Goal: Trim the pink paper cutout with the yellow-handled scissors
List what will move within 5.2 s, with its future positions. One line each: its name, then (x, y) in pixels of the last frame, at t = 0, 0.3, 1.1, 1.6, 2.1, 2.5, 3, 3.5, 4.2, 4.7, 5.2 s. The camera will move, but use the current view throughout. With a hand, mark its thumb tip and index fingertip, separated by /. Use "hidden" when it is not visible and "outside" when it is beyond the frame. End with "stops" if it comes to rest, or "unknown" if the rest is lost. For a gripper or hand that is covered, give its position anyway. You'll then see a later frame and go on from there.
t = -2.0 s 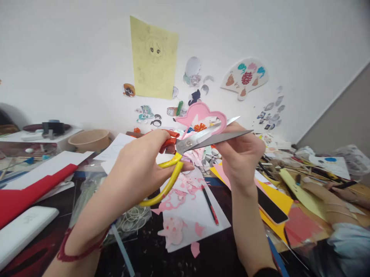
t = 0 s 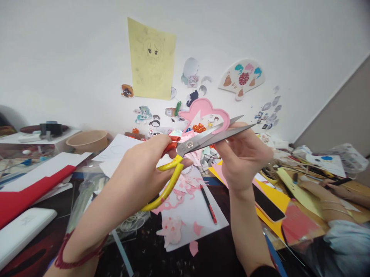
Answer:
pink paper cutout: (206, 118) (207, 117) (204, 129) (202, 123) (203, 121) (204, 125) (203, 123) (204, 119) (208, 116) (210, 119) (205, 120)
left hand: (183, 160)/(171, 157) (184, 160)/(169, 160) (187, 158)/(167, 156) (190, 159)/(169, 154) (190, 159)/(169, 158) (185, 161)/(168, 159) (188, 160)/(169, 159) (189, 158)/(165, 162) (191, 160)/(167, 165) (191, 162)/(170, 162) (188, 161)/(169, 163)
right hand: (214, 136)/(219, 134) (216, 136)/(220, 136) (213, 143)/(214, 139) (205, 143)/(206, 140) (206, 144)/(207, 140) (216, 137)/(217, 140) (215, 139)/(218, 140) (216, 136)/(219, 137) (221, 136)/(221, 138) (222, 136)/(222, 137) (222, 137)/(226, 136)

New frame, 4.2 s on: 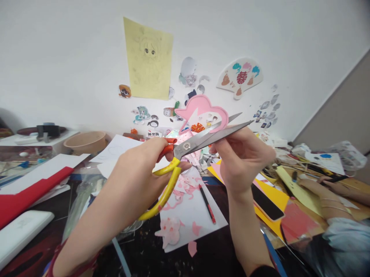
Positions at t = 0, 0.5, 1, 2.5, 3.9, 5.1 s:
pink paper cutout: (202, 116) (204, 118) (200, 120) (204, 118) (203, 116) (194, 121)
left hand: (187, 161)/(162, 166) (186, 162)/(166, 163) (184, 162)/(164, 163) (186, 162)/(167, 164) (178, 161)/(163, 160) (184, 163)/(169, 151)
right hand: (215, 135)/(215, 138) (217, 136)/(216, 137) (217, 137)/(220, 136) (218, 135)/(221, 134) (220, 134)/(222, 133) (212, 141)/(215, 141)

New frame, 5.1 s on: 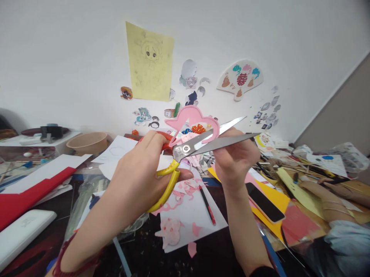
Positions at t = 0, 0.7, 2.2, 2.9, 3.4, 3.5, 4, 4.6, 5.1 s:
scissors with yellow and red handles: (182, 151) (185, 166) (181, 164) (176, 158) (145, 138) (136, 122) (147, 128) stops
pink paper cutout: (194, 124) (198, 149) (199, 146) (203, 140) (213, 120) (208, 122) (185, 134) (183, 132) (184, 131)
left hand: (184, 164)/(169, 152) (179, 176)/(171, 163) (180, 179)/(173, 162) (173, 179)/(166, 152) (156, 153)/(142, 144) (157, 137)/(143, 138) (175, 141)/(159, 140) (180, 145)/(158, 144) (178, 144)/(157, 142)
right hand: (211, 143)/(214, 143) (205, 154)/(204, 154) (208, 152)/(208, 151) (209, 143)/(207, 145) (222, 125)/(218, 128) (217, 126)/(213, 129) (196, 136)/(193, 139) (183, 151)/(186, 150) (181, 147)/(185, 151)

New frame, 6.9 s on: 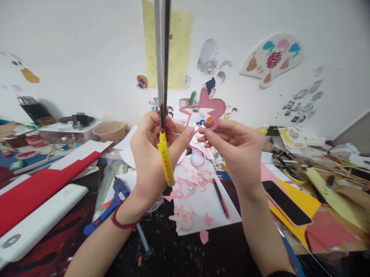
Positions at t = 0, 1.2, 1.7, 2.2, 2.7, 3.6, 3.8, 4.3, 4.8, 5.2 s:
scissors with yellow and red handles: (162, 117) (160, 121) (168, 113) (195, 138) (193, 136) (191, 139) (192, 139) (193, 141) stops
pink paper cutout: (204, 109) (200, 109) (217, 97) (283, 72) (288, 74) (217, 107) (214, 108) (210, 115) (214, 115) (214, 113)
left hand: (198, 130)/(174, 130) (194, 128)/(171, 131) (188, 117)/(168, 125) (204, 155)/(184, 137) (202, 154)/(183, 135) (198, 157)/(183, 134) (203, 157)/(182, 139) (204, 157)/(183, 142) (206, 159)/(184, 139) (202, 157)/(185, 138)
right hand: (206, 131)/(206, 125) (207, 134)/(207, 130) (221, 126)/(222, 124) (267, 111)/(269, 110) (257, 116)/(262, 112) (230, 139)/(229, 132) (227, 141)/(227, 133) (224, 140)/(226, 137) (221, 145)/(225, 136) (221, 144)/(226, 137)

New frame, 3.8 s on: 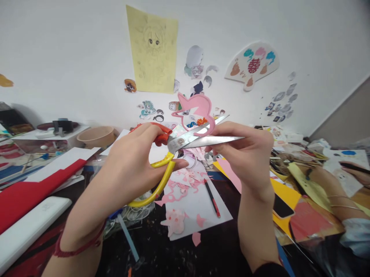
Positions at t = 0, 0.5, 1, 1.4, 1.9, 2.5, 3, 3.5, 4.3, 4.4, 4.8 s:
pink paper cutout: (195, 113) (192, 119) (195, 120) (195, 117) (192, 116) (196, 115) (198, 115) (201, 110) (201, 109) (200, 109) (201, 106)
left hand: (187, 160)/(168, 144) (189, 160)/(169, 146) (190, 162)/(170, 143) (187, 160)/(171, 142) (187, 161)/(171, 141) (188, 162)/(170, 144) (190, 162)/(172, 145) (192, 161)/(171, 147) (189, 160)/(171, 145) (191, 160)/(172, 145) (194, 161)/(168, 153)
right hand: (209, 143)/(207, 136) (207, 142)/(207, 140) (204, 148)/(206, 139) (204, 147)/(206, 140) (205, 145)/(205, 140) (208, 147)/(209, 141) (207, 146)/(209, 141) (210, 142)/(212, 144) (214, 139)/(217, 138) (213, 139)/(216, 139) (213, 135)/(218, 139)

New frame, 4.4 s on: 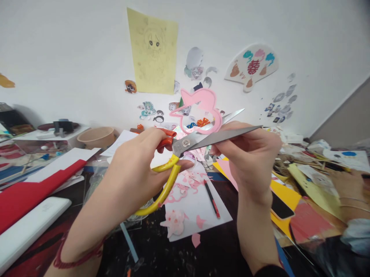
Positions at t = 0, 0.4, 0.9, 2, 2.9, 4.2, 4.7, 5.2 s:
scissors with yellow and red handles: (181, 145) (181, 144) (183, 143) (132, 119) (129, 115) (137, 125) (149, 120) (166, 137)
pink paper cutout: (199, 110) (200, 107) (203, 103) (207, 96) (177, 122) (182, 115) (197, 111) (228, 90)
left hand: (190, 161)/(171, 146) (193, 162)/(167, 154) (192, 168)/(172, 146) (158, 132)/(144, 133) (166, 129)/(150, 131) (170, 134)/(153, 133) (175, 147)/(154, 130) (176, 153)/(153, 135)
right hand: (212, 140)/(215, 139) (212, 136)/(217, 140) (211, 133)/(217, 139) (218, 127)/(220, 128) (197, 132)/(188, 140) (188, 146)/(193, 140) (200, 134)/(203, 132) (221, 129)/(227, 123)

